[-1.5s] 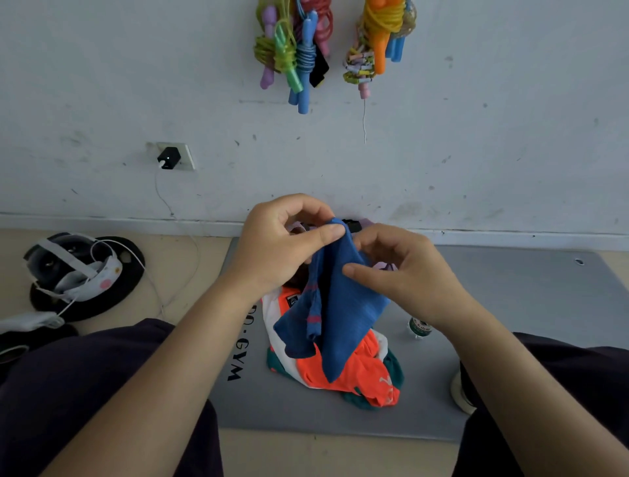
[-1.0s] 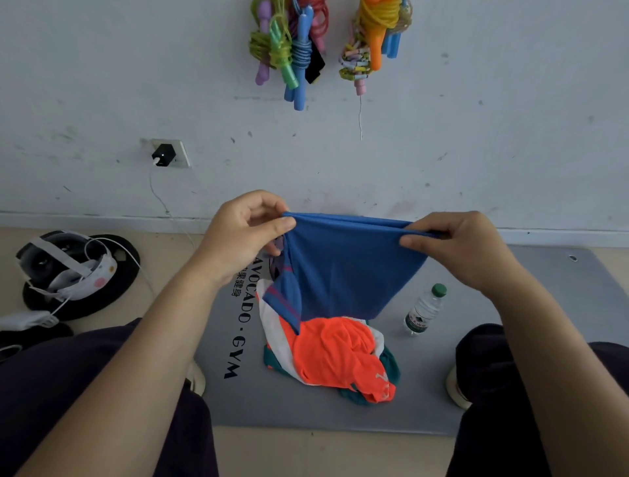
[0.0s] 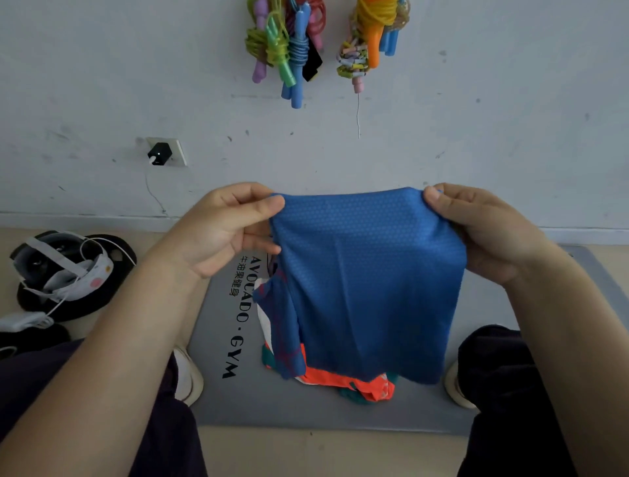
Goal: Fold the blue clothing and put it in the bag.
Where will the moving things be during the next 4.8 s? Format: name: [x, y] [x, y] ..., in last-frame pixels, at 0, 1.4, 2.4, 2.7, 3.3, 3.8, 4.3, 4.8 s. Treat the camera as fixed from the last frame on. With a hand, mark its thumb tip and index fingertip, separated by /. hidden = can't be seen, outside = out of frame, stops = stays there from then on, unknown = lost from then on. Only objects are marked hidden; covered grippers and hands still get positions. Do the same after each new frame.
blue garment with red stitching: [362, 280] [332, 341] [328, 341] [327, 339] [330, 329] [329, 338] [328, 335] [333, 331]
left hand: [285, 207]/[282, 208] [285, 348]/[277, 367] [292, 334]/[288, 334] [285, 325]/[284, 323] [309, 322]/[309, 322] [297, 333]/[293, 333] [284, 341]/[279, 347] [314, 341]/[311, 328]
right hand: [425, 193]/[426, 213] [354, 353]/[364, 353] [320, 356]/[330, 322] [308, 351]/[312, 315] [318, 324]/[319, 346] [337, 328]/[339, 335] [312, 360]/[320, 331] [325, 330]/[329, 348]

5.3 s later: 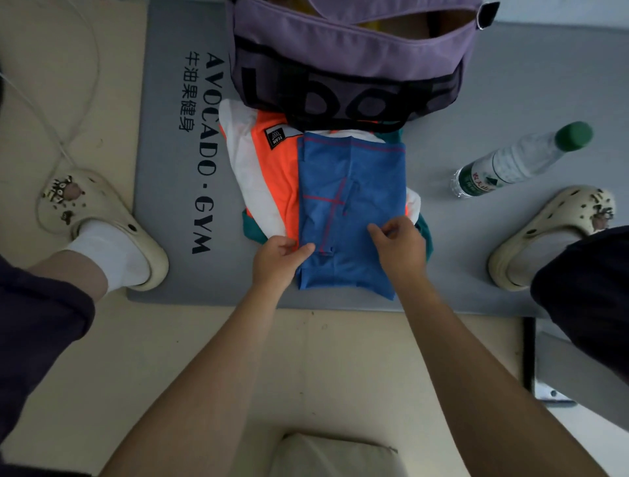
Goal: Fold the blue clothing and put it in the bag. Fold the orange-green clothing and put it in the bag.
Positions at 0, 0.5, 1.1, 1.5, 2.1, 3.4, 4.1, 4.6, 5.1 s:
blue garment with red stitching: [350, 214] [349, 217] [360, 195] [352, 180] [352, 182] [364, 24] [348, 34] [348, 31] [386, 65]
left hand: [312, 245]/[297, 245] [310, 275]/[304, 277] [328, 201]/[327, 193] [315, 139]/[304, 153] [323, 174]/[301, 178] [324, 14]/[320, 15] [313, 22]/outside outside [341, 167]/[339, 142]
right hand: [373, 225]/[384, 234] [382, 293]/[391, 302] [414, 206]/[412, 204] [402, 152]/[408, 156] [389, 181]/[404, 202] [398, 25]/[414, 35] [385, 4]/outside outside [417, 136]/[425, 127]

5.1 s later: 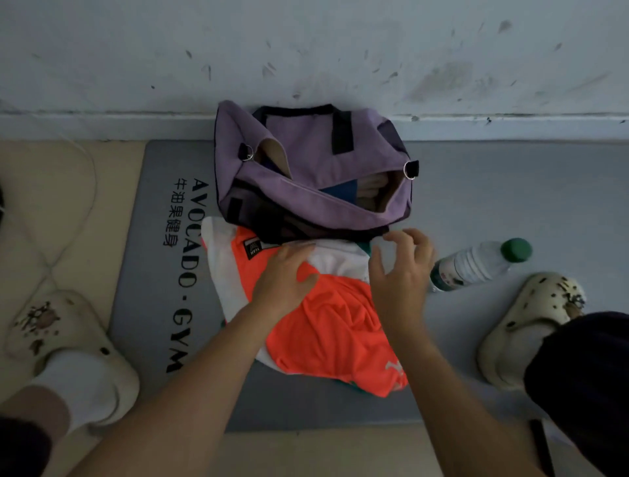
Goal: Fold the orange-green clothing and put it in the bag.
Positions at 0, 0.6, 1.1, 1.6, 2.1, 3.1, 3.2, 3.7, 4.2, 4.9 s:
orange and green zip shirt: [319, 313] [328, 305] [320, 301] [336, 354] [424, 434] [317, 394] [308, 388] [291, 314] [342, 380] [349, 330]
left hand: [314, 276]/[312, 252] [314, 284]/[297, 293] unknown
right hand: [379, 251]/[385, 243] [353, 275]/[357, 291] unknown

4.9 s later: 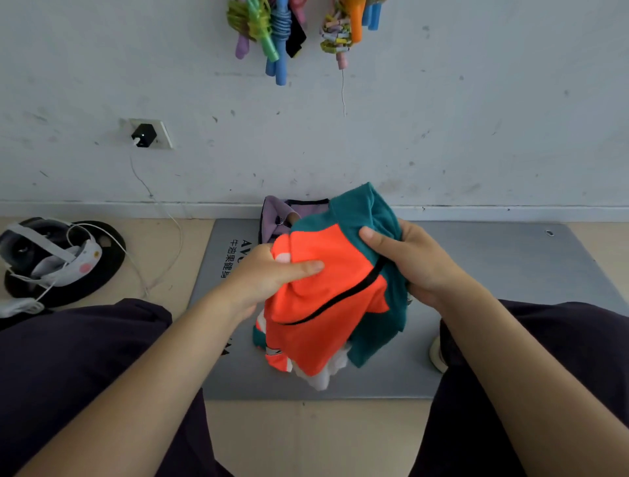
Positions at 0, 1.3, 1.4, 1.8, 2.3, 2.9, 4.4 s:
orange and green zip shirt: [332, 290] [322, 299] [310, 290] [315, 286] [332, 308] [337, 334] [339, 372]
left hand: [327, 269]/[321, 261] [337, 251]/[342, 242] [307, 226]/[311, 220] [301, 236]/[300, 222] [278, 257]/[261, 271] [285, 301]/[252, 304] [280, 290]/[245, 303]
right hand: [361, 230]/[350, 228] [347, 240]/[341, 253] [348, 250]/[356, 267] [360, 233]/[349, 233] [383, 237]/[378, 256] [389, 314]/[387, 312] [424, 290]/[396, 294]

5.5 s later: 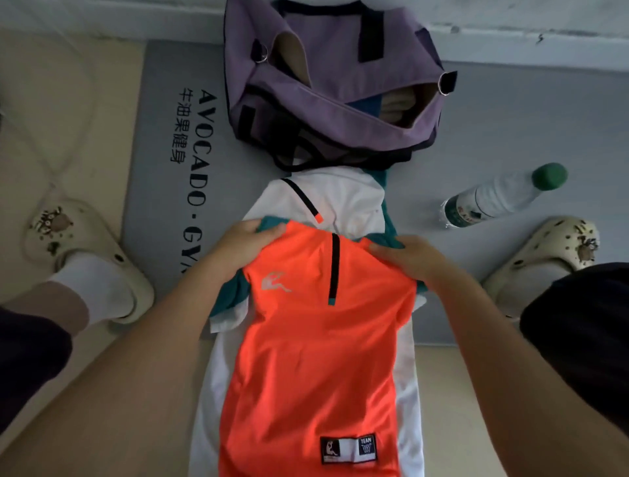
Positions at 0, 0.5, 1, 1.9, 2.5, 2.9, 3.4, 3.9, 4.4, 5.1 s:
orange and green zip shirt: [319, 349] [318, 333] [324, 326] [312, 323] [307, 323] [317, 320] [315, 326] [316, 324] [317, 325] [314, 319]
left hand: [287, 223]/[286, 231] [285, 248]/[281, 213] [327, 292]/[318, 255] [238, 246]/[227, 258] [230, 264]/[217, 278] [255, 292]/[244, 306] [249, 311]/[242, 323] [252, 315]/[245, 329] [234, 310]/[243, 315] [211, 281]/[217, 285]
right hand: [368, 244]/[374, 253] [408, 247]/[422, 231] [400, 268]/[407, 276] [311, 268]/[324, 220] [351, 265]/[374, 249] [405, 289]/[419, 297] [404, 293]/[409, 309] [398, 296]/[397, 303] [408, 301]/[410, 318] [414, 282]/[412, 292]

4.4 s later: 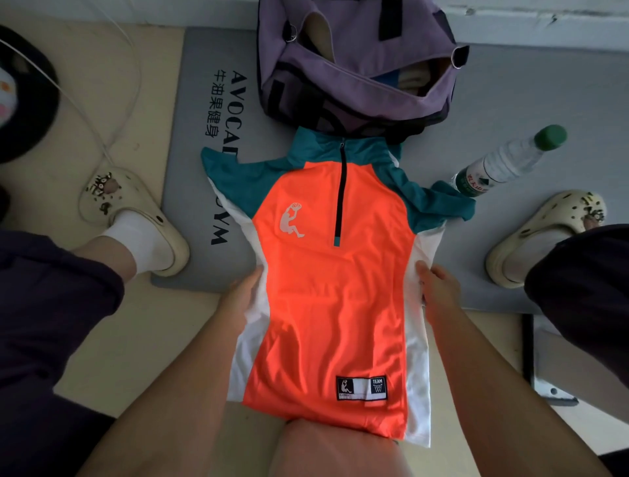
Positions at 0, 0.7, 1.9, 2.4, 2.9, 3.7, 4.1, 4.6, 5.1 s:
orange and green zip shirt: [334, 283] [331, 276] [332, 243] [331, 243] [333, 250] [365, 112] [332, 248] [331, 241] [331, 234]
left hand: [260, 267]/[267, 275] [241, 239]/[245, 244] [273, 182]/[266, 179] [296, 191]/[285, 193] [292, 231]/[253, 233] [240, 101]/[185, 118] [285, 281]/[262, 272] [245, 223]/[214, 211] [286, 192]/[277, 196]
right hand: [418, 264]/[420, 278] [424, 245]/[423, 256] [403, 194]/[412, 185] [383, 197]/[390, 190] [379, 248]/[416, 240] [533, 45]/[573, 116] [405, 278]/[416, 276] [422, 246]/[447, 232] [376, 195]/[387, 190]

